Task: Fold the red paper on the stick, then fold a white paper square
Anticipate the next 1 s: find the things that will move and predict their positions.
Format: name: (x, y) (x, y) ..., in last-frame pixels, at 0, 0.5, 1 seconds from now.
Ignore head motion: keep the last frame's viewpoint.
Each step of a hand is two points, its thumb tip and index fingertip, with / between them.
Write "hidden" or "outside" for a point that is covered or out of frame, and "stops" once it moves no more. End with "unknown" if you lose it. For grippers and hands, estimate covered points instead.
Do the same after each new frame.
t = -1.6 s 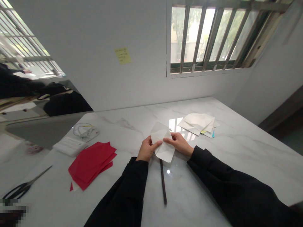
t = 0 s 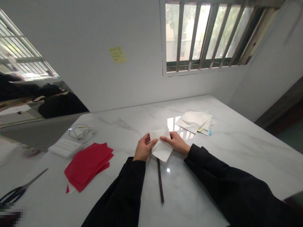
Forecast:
white paper square: (161, 144) (160, 141) (157, 132)
left hand: (158, 139)/(156, 133) (158, 139)/(148, 127) (150, 133)/(151, 135)
right hand: (161, 137)/(160, 139) (163, 132)/(161, 132) (165, 130)/(165, 133)

